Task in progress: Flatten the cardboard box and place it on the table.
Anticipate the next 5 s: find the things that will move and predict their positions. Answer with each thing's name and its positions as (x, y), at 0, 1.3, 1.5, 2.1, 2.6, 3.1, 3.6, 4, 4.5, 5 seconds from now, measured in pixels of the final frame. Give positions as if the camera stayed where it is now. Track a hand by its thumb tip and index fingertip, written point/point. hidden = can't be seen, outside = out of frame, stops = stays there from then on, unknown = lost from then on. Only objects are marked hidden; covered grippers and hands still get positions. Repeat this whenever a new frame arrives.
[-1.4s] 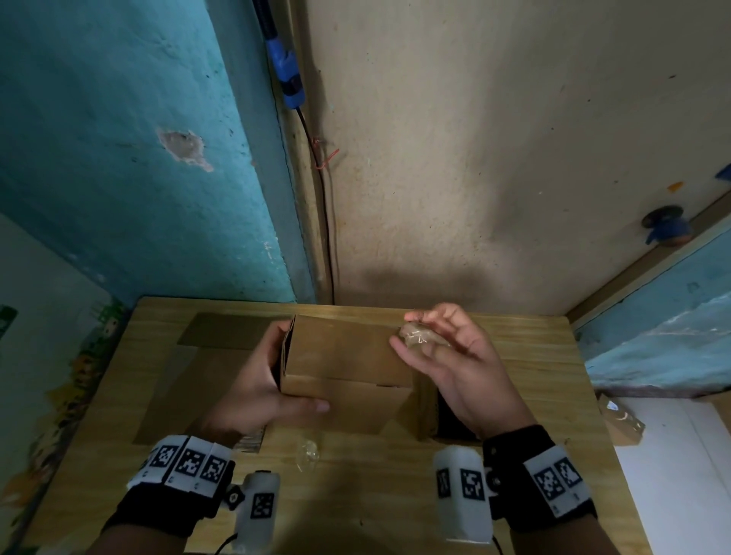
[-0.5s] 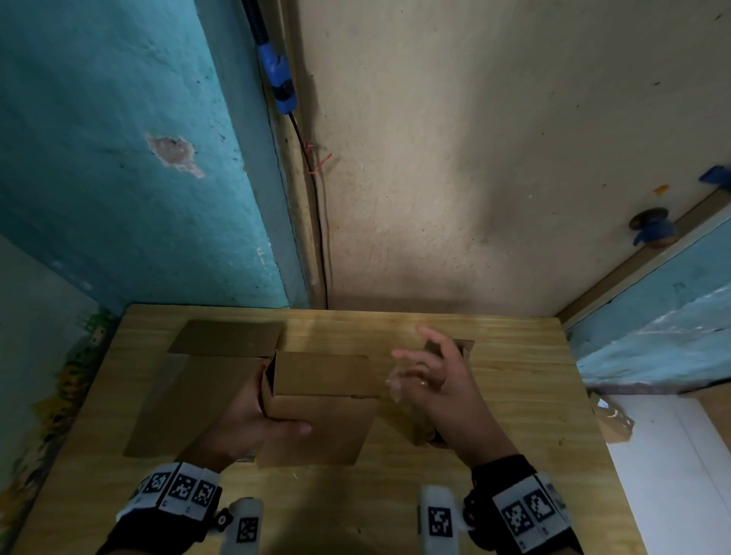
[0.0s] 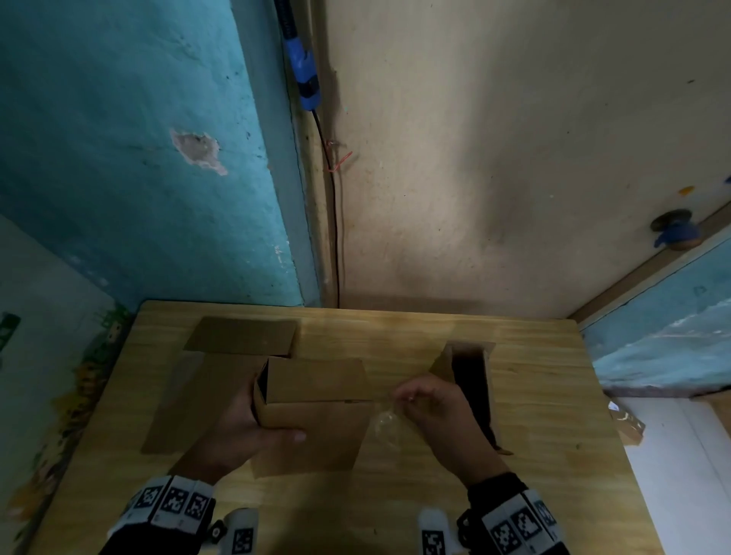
brown cardboard box: (314, 414) (273, 435) (270, 438) (246, 399) (236, 397) (243, 410) (255, 422) (259, 429) (281, 416) (339, 370)
crumpled clear tape: (388, 426) (387, 433) (381, 437) (352, 443) (344, 455) (336, 466) (347, 464) (346, 474) (335, 473) (323, 472)
left hand: (303, 447)/(288, 369) (257, 466)/(250, 385) (251, 472)/(250, 388) (234, 433)/(220, 359) (226, 422)/(213, 354) (233, 439)/(224, 369) (225, 436)/(212, 375) (231, 442)/(214, 379) (248, 429)/(238, 363) (303, 411)/(279, 333)
right hand: (400, 402)/(390, 400) (361, 431)/(389, 441) (354, 436)/(376, 443) (377, 439)/(352, 454) (354, 440)/(338, 439) (345, 467)/(338, 459) (356, 457)/(341, 456) (368, 471)/(360, 467) (347, 448)/(350, 398) (360, 401)/(368, 362)

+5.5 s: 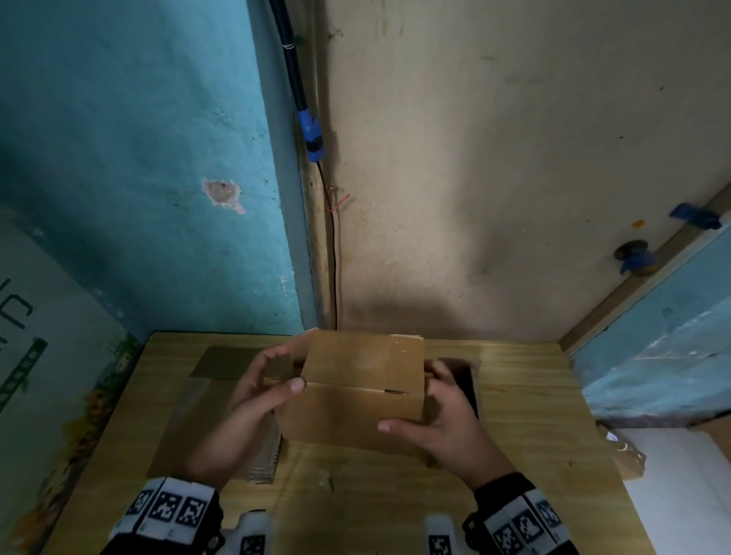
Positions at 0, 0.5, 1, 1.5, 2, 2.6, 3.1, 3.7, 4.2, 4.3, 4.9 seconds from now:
brown cardboard box: (356, 389) (368, 409) (387, 417) (393, 416) (402, 437) (399, 386) (401, 362) (387, 360) (400, 401) (402, 402) (389, 386)
left hand: (307, 383)/(299, 346) (316, 401)/(300, 362) (335, 390)/(330, 361) (353, 411)/(341, 357) (344, 367)/(343, 374) (350, 421)/(342, 364) (364, 400)/(317, 319) (349, 390)/(337, 365) (346, 393)/(344, 367) (351, 392)/(348, 365) (338, 376)/(344, 369)
right hand: (379, 426)/(386, 392) (390, 451)/(394, 392) (391, 454)/(436, 353) (392, 462)/(415, 369) (416, 422)/(409, 404) (422, 424)/(418, 413) (427, 411)/(425, 402) (429, 422)/(453, 370) (438, 390)/(421, 386) (441, 384)/(424, 383) (429, 369)/(419, 385)

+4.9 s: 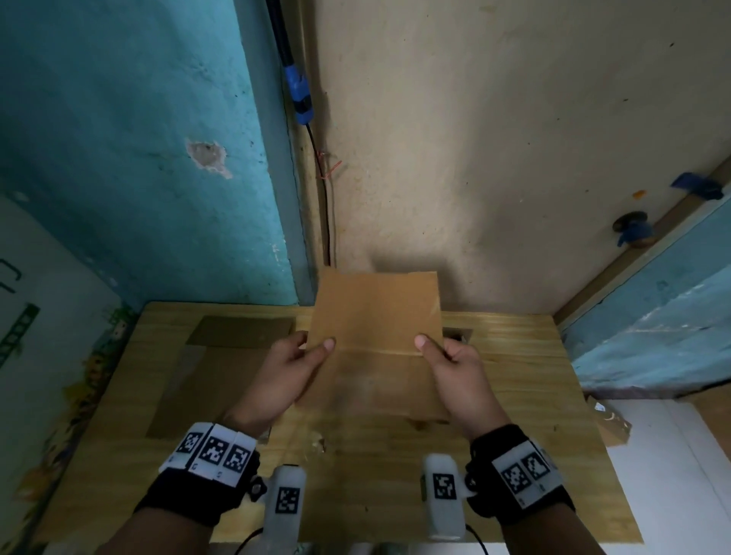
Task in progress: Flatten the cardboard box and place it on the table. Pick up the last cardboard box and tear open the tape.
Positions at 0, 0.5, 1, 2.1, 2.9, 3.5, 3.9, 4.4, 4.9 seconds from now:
brown cardboard box: (375, 343) (289, 339) (221, 351) (234, 368) (226, 369) stops
small cardboard box with tape marks: (457, 339) (457, 339) (457, 339) (457, 339) (447, 361) (433, 339) (457, 328) (452, 345) (457, 356)
left hand: (329, 339)/(336, 332) (252, 344)/(263, 352) (201, 351)/(176, 339) (242, 410)/(235, 372) (379, 354)/(353, 321) (407, 355)/(386, 300) (415, 376)/(393, 301) (434, 379)/(411, 291) (422, 362)/(424, 342)
right hand: (420, 333)/(410, 349) (338, 333)/(333, 350) (264, 377)/(260, 354) (343, 339)/(340, 315) (450, 387)/(454, 376) (489, 351)/(476, 337) (457, 358)/(507, 264) (437, 391)/(445, 304) (441, 395)/(442, 317)

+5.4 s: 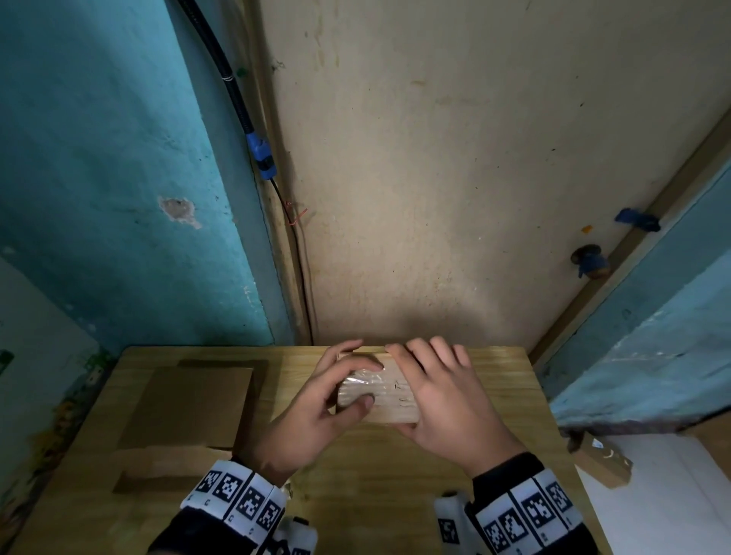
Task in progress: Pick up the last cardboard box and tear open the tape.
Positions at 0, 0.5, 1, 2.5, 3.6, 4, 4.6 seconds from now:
small cardboard box with tape marks: (384, 391) (383, 399) (391, 375) (386, 370) (372, 382) (371, 396) (373, 390)
strip of clear tape: (363, 381) (359, 387) (334, 349) (309, 372) (310, 374) (313, 379) (312, 386)
left hand: (369, 398)/(379, 370) (371, 385)/(372, 387) (316, 336)/(326, 344) (307, 371)/(322, 356) (311, 376)/(330, 364) (308, 380)/(314, 355) (313, 386)/(315, 388)
right hand: (392, 430)/(393, 353) (392, 441)/(387, 362) (390, 419)/(405, 339) (400, 416)/(426, 337) (375, 428)/(413, 349) (374, 439)/(399, 366) (377, 434)/(402, 359)

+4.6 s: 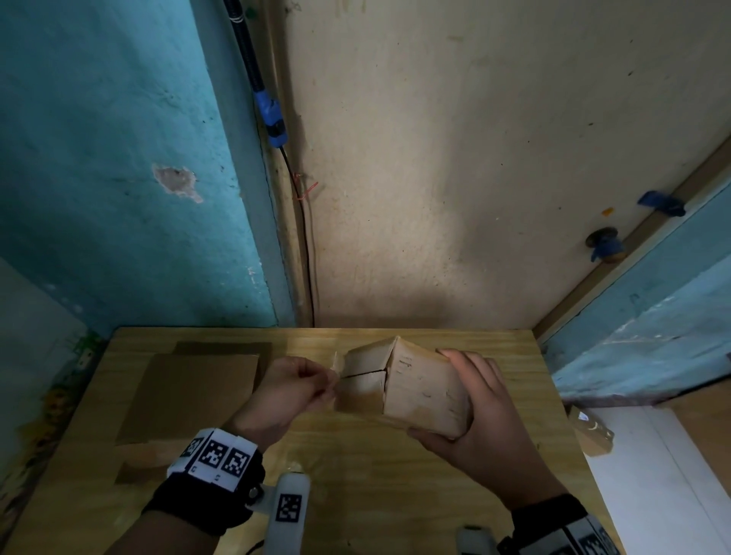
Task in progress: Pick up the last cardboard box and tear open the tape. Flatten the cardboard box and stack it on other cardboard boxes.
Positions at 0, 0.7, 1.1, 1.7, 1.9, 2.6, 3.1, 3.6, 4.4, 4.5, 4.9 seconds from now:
small cardboard box with tape marks: (403, 387) (424, 398) (409, 413) (396, 425) (393, 432) (387, 435) (390, 451) (391, 444) (376, 405) (375, 397) (387, 380)
strip of clear tape: (333, 380) (314, 424) (315, 453) (313, 477) (313, 482) (310, 492) stops
left hand: (332, 377)/(333, 379) (309, 417)/(305, 407) (315, 451)/(308, 441) (307, 476)/(311, 460) (308, 474)/(310, 467) (336, 424)/(330, 408) (353, 449)/(335, 417) (338, 431)/(349, 415) (344, 391)/(339, 384) (337, 388)/(341, 381) (343, 411)/(333, 389)
right hand: (410, 434)/(434, 353) (438, 449)/(467, 364) (426, 453)/(445, 379) (415, 462)/(430, 389) (413, 469)/(425, 396) (407, 490)/(432, 401) (412, 492)/(416, 406) (387, 460)/(433, 411) (392, 443)/(419, 358) (406, 406)/(425, 347) (421, 397)/(429, 367)

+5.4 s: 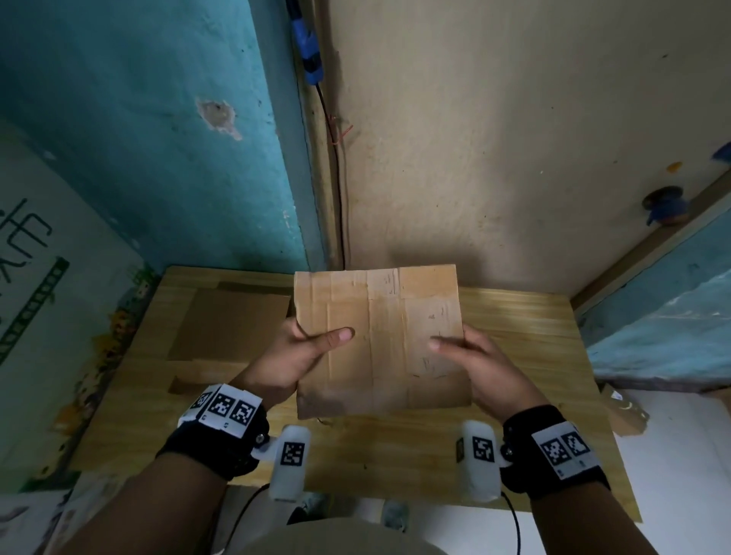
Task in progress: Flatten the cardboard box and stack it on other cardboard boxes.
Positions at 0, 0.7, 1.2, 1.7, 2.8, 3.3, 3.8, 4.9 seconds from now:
brown cardboard box: (228, 333) (228, 333) (228, 333) (228, 333) (228, 333) (245, 339) (263, 296) (264, 298)
small cardboard box with tape marks: (382, 341) (342, 354) (273, 318) (283, 333) (246, 345) (247, 344) (265, 307) (266, 308)
stack of flattened cardboard: (185, 388) (185, 388) (185, 388) (185, 388) (185, 388) (225, 319) (238, 262) (233, 267)
left hand: (347, 335)/(345, 312) (293, 352)/(302, 348) (215, 311)/(228, 315) (247, 338)/(236, 317) (248, 354)/(199, 318) (223, 329)/(200, 318) (233, 314)/(231, 297) (238, 309)/(219, 288)
right hand: (428, 342)/(424, 322) (398, 303)/(391, 311) (318, 297)/(316, 314) (307, 310)/(306, 319) (259, 336)/(279, 304) (256, 343)/(266, 310) (282, 316)/(287, 301) (306, 318)/(303, 304)

